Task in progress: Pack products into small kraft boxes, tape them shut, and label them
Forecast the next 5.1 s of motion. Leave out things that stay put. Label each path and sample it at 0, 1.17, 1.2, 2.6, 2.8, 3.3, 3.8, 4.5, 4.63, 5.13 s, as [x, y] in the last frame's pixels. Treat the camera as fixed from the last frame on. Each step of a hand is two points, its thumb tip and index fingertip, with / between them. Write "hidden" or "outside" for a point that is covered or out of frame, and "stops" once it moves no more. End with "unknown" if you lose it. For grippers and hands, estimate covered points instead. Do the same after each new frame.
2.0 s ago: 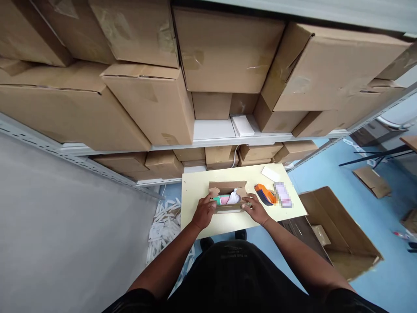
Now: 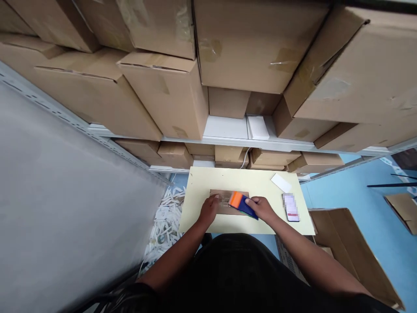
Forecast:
orange and blue tape dispenser: [243, 204] [227, 202] [227, 202] [232, 205] [232, 205] [231, 202] [273, 202] [267, 205] [266, 205] [265, 207]
left hand: [217, 196]/[222, 198] [215, 199]/[220, 199] [216, 199]/[220, 199] [208, 198]/[206, 202] [211, 199]/[211, 199] [222, 216]/[218, 196] [223, 214]/[217, 195] [223, 214]/[218, 194] [223, 214]/[218, 194] [218, 208]/[216, 193]
right hand: [246, 200]/[254, 210] [227, 199]/[235, 207] [227, 199]/[235, 207] [230, 203]/[241, 207] [229, 202]/[238, 204] [227, 199]/[237, 200] [268, 196]/[279, 205] [263, 200]/[274, 205] [258, 197]/[267, 202] [269, 207]/[270, 213]

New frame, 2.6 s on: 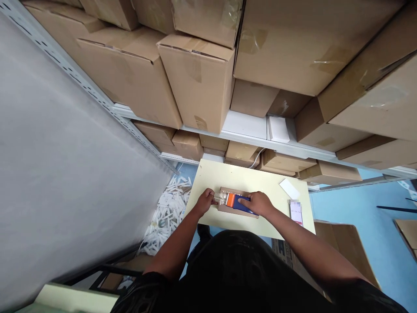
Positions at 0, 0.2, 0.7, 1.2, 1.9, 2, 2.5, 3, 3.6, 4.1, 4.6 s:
small kraft box: [237, 203] [236, 202] [238, 203] [239, 200] [239, 199] [239, 200] [239, 200] [238, 200] [238, 196] [243, 197] [245, 195]
orange and blue tape dispenser: [239, 203] [238, 202] [239, 199] [282, 206] [275, 207] [273, 208] [270, 209] [273, 205] [273, 205] [271, 203] [279, 215]
left hand: [216, 192]/[214, 195] [219, 193]/[217, 193] [228, 211]/[226, 191] [228, 210]/[225, 190] [228, 209]/[226, 190] [228, 210]/[226, 190] [224, 203]/[224, 188] [224, 193]/[223, 192] [222, 206]/[220, 194] [233, 206]/[235, 204] [272, 198]/[267, 201]
right hand: [238, 200]/[247, 205] [237, 199]/[245, 202] [236, 196]/[244, 198] [277, 199]/[287, 210] [270, 203]/[280, 209] [265, 199]/[273, 205] [275, 210]/[274, 216] [262, 200]/[257, 205] [259, 207]/[257, 205] [267, 206]/[271, 206] [281, 217]/[281, 223]

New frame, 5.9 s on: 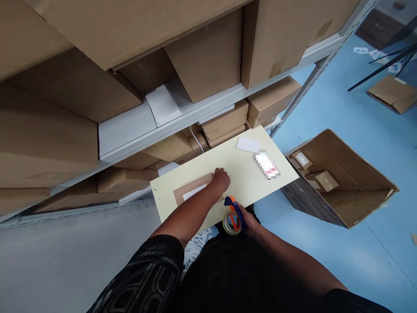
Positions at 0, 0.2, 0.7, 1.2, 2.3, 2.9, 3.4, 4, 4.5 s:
small kraft box: [195, 193] [193, 196] [191, 195] [188, 189] [193, 187] [192, 190] [195, 198] [202, 195] [198, 193]
orange and blue tape dispenser: [233, 216] [227, 218] [220, 193] [223, 198] [230, 209] [218, 181] [226, 186] [230, 199] [234, 202]
left hand: [222, 188]/[225, 187] [221, 179]/[222, 172] [181, 226]/[185, 203] [197, 208]/[186, 190] [197, 201]/[183, 187] [201, 210]/[194, 192] [204, 218]/[197, 197] [211, 214]/[195, 195] [212, 212]/[201, 192]
right hand: [237, 203]/[231, 210] [233, 205]/[225, 210] [224, 184]/[217, 190] unknown

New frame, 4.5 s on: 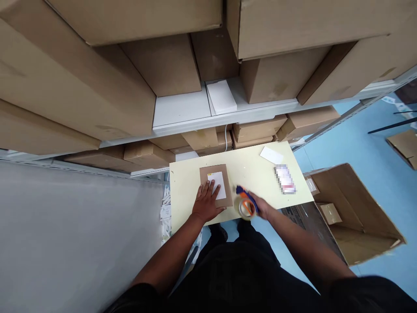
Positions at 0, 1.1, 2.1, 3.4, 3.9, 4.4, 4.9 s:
orange and blue tape dispenser: [246, 203] [261, 208] [180, 101] stops
left hand: [225, 207]/[219, 184] [230, 210]/[221, 184] [202, 189]/[203, 177] [197, 183]/[199, 183] [199, 198]/[199, 195] [198, 194]/[199, 189] [273, 159]/[270, 162]
right hand: [248, 191]/[243, 199] [258, 194]/[258, 205] [208, 152]/[214, 156] unknown

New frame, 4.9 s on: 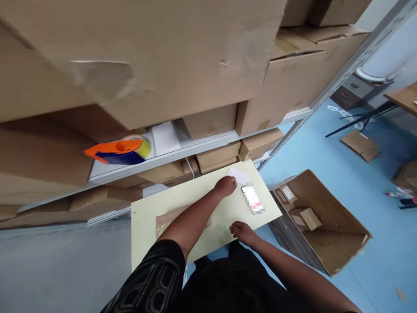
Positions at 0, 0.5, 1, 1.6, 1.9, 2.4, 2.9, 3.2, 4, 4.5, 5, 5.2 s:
white adhesive label: [238, 176] [238, 176] [238, 176] [238, 176] [235, 176] [236, 176] [237, 173] [244, 184] [245, 195] [183, 203] [164, 229] [169, 231]
left hand: [235, 185]/[235, 187] [247, 180]/[244, 177] [241, 182]/[238, 182] [240, 178]/[236, 179] [232, 173]/[229, 170] [230, 170]/[229, 171] [244, 186]/[243, 186] [239, 179]/[244, 177] [232, 181]/[232, 188] [165, 221]/[172, 222] [134, 281]/[149, 272] [119, 290]/[133, 277]
right hand: [229, 227]/[231, 231] [240, 227]/[240, 231] [241, 223]/[241, 227] [240, 221]/[240, 225] [242, 220]/[241, 224] [241, 217]/[240, 221] [248, 178]/[248, 185] [249, 181]/[251, 186] [255, 189]/[257, 192] [187, 224]/[188, 223] [141, 261]/[150, 247] [141, 265]/[153, 244]

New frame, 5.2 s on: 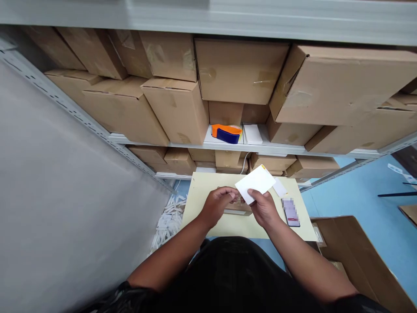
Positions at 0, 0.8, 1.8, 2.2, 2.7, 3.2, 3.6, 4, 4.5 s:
white adhesive label: [255, 183] [256, 191] [226, 205] [217, 207] [206, 205] [215, 204] [219, 200] [236, 198] [236, 195]
white label backing paper: hidden hidden hidden [207, 216] [143, 230] hidden hidden hidden hidden
left hand: [236, 195]/[239, 195] [235, 199]/[235, 202] [225, 206]/[226, 208] [196, 223]/[196, 225] [150, 235]/[149, 241] [140, 222]/[142, 221] [193, 202]/[199, 209] [224, 199]/[222, 200] [228, 193]/[227, 198]
right hand: [248, 190]/[248, 185] [249, 200]/[247, 195] [228, 204]/[226, 207] [225, 196]/[224, 200] [215, 200]/[216, 204] [225, 206]/[225, 210] [236, 206]/[235, 205] [247, 205]/[247, 204] [249, 197]/[249, 196]

